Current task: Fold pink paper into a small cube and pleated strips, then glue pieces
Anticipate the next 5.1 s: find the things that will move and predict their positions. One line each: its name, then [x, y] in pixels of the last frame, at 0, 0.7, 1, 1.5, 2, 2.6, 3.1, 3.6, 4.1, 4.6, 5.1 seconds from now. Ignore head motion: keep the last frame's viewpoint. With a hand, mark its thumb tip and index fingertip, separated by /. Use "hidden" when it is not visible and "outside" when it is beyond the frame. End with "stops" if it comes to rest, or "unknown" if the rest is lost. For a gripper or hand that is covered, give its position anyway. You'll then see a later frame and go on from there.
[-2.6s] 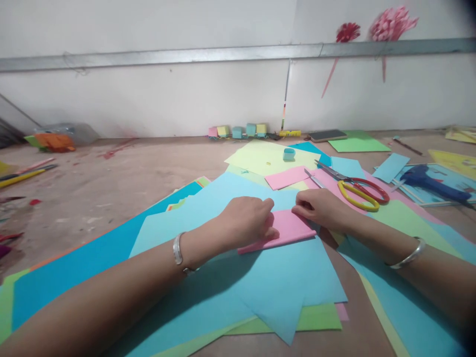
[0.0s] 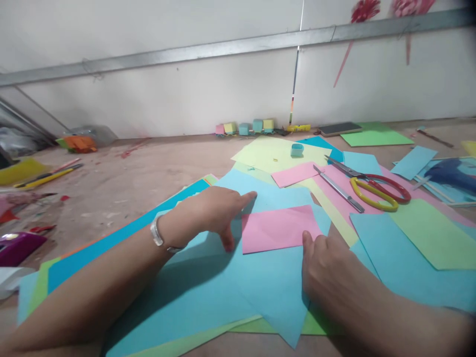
pink square of paper: [280, 229] [284, 219] [279, 225] [275, 201] [277, 190] [284, 194] [286, 200] [281, 213] [280, 218] [283, 219] [283, 221]
left hand: [226, 240]/[252, 198] [273, 220]/[275, 214] [293, 195]/[280, 205] [276, 191]/[275, 178] [262, 193]/[260, 187] [268, 175]/[271, 180] [264, 192]/[275, 187] [259, 200]/[267, 202] [254, 207]/[261, 209] [255, 209]/[270, 217] [279, 204]/[271, 206]
right hand: [321, 260]/[298, 238] [308, 219]/[289, 202] [305, 212]/[295, 213] [300, 199]/[291, 194] [297, 203]/[291, 204] [300, 193]/[301, 192] [307, 185]/[304, 183] [303, 194]/[299, 197] [299, 201]/[296, 206] stops

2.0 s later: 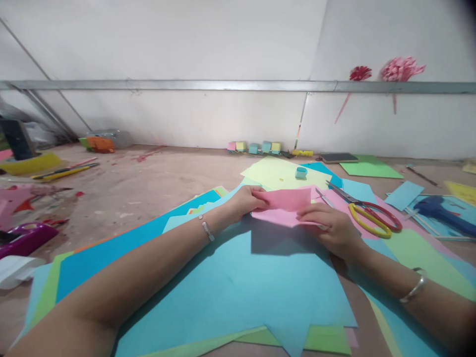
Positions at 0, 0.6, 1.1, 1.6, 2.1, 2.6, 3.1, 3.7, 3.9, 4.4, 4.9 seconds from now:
pink square of paper: [284, 207] [291, 212] [292, 217] [286, 229] [285, 234] [287, 235] stops
left hand: [271, 209]/[269, 203] [280, 193]/[279, 198] [273, 208]/[283, 204] [267, 215]/[273, 218] [262, 221]/[267, 224] [263, 223]/[276, 232] [284, 221]/[276, 222] [284, 247]/[278, 227] [278, 250]/[290, 229] [274, 256]/[289, 233] [274, 255]/[292, 229]
right hand: [302, 221]/[297, 222] [305, 213]/[305, 212] [312, 206]/[309, 203] [307, 213]/[304, 216] [303, 220]/[300, 225] [303, 220]/[299, 227] [302, 220]/[298, 226] [301, 221]/[298, 226] [302, 220]/[298, 226] [300, 229]/[296, 237] [323, 271]/[338, 298]

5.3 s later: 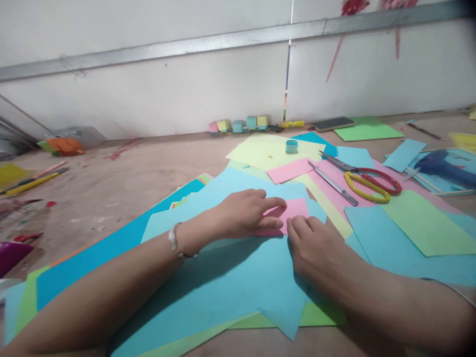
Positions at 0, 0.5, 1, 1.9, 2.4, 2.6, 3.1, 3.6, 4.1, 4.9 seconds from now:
pink square of paper: [282, 217] [274, 218] [277, 220] [268, 219] [288, 185] [283, 211] [281, 211] [282, 211] [284, 209] [280, 207]
left hand: [283, 228]/[280, 207] [241, 239]/[254, 193] [246, 211]/[256, 195] [258, 200]/[264, 202] [264, 190]/[269, 198] [266, 204]/[267, 212] [263, 229]/[277, 203] [259, 232]/[281, 201] [266, 225]/[280, 201] [271, 218]/[273, 187]
right hand: [306, 243]/[301, 249] [309, 244]/[310, 253] [317, 243]/[314, 256] [300, 218]/[287, 212] [304, 214]/[299, 212] [296, 235]/[293, 243] [294, 224]/[306, 237] [293, 225]/[306, 233] [293, 223]/[305, 231] [295, 227]/[298, 234]

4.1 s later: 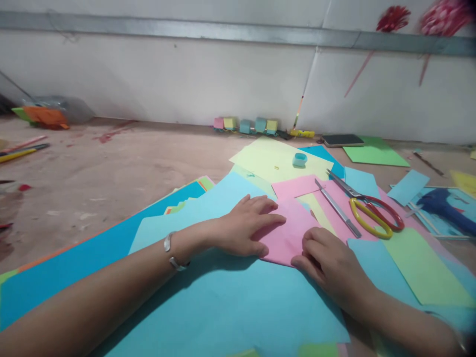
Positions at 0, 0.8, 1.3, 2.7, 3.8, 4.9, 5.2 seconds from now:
pink square of paper: [287, 233] [284, 232] [284, 232] [293, 228] [292, 239] [293, 254] [290, 249]
left hand: [268, 249]/[284, 223] [275, 244]/[278, 206] [266, 259]/[278, 214] [293, 266]/[290, 209] [268, 270]/[274, 209] [271, 283]/[264, 297] [284, 301]/[275, 304]
right hand: [296, 250]/[306, 260] [299, 259]/[301, 267] [301, 253]/[302, 264] [299, 253]/[303, 276] [356, 286]/[335, 280] unknown

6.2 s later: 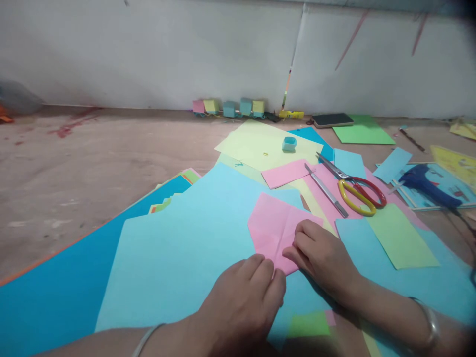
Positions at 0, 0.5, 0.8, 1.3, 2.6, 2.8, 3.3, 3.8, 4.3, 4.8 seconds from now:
pink square of paper: [279, 233] [279, 233] [280, 233] [282, 235] [283, 241] [280, 233] [276, 230] [273, 230] stops
left hand: [275, 287]/[277, 281] [280, 301]/[280, 275] [281, 300]/[281, 275] [285, 302]/[288, 272] [262, 249]/[261, 253] [256, 239]/[260, 237] [258, 253]/[256, 259] [261, 269]/[261, 273] [259, 281]/[258, 286] [261, 283]/[261, 282]
right hand: [288, 240]/[298, 256] [288, 243]/[299, 250] [293, 256]/[308, 260] [318, 250]/[326, 259] [328, 228]/[304, 216] [318, 243]/[295, 235] [285, 255]/[296, 259] [279, 242]/[293, 250] [286, 234]/[287, 247] [282, 233]/[288, 246]

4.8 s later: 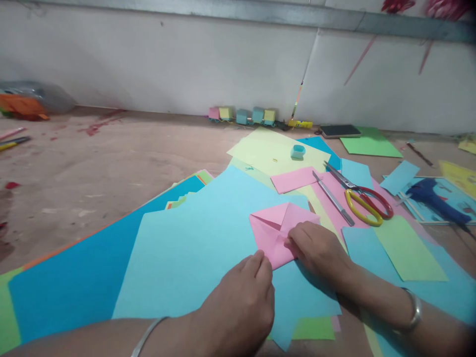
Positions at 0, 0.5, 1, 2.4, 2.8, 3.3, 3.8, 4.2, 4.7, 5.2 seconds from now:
pink square of paper: [280, 233] [280, 233] [280, 232] [282, 232] [281, 232] [281, 224] [269, 211] [278, 219] [282, 227] [283, 228]
left hand: [269, 283]/[268, 283] [269, 283]/[266, 288] [264, 289]/[268, 287] [278, 299]/[268, 287] [269, 294]/[264, 290] [267, 267]/[263, 276] [262, 236]/[257, 243] [270, 240]/[267, 244] [260, 268]/[275, 250] [260, 277]/[280, 259]
right hand: [291, 236]/[295, 249] [298, 235]/[296, 252] [298, 235]/[296, 251] [336, 285]/[321, 267] [333, 279]/[314, 253] [332, 238]/[318, 229] [309, 234]/[301, 228] [309, 220]/[298, 210] [307, 259]/[298, 261] [295, 233]/[293, 236]

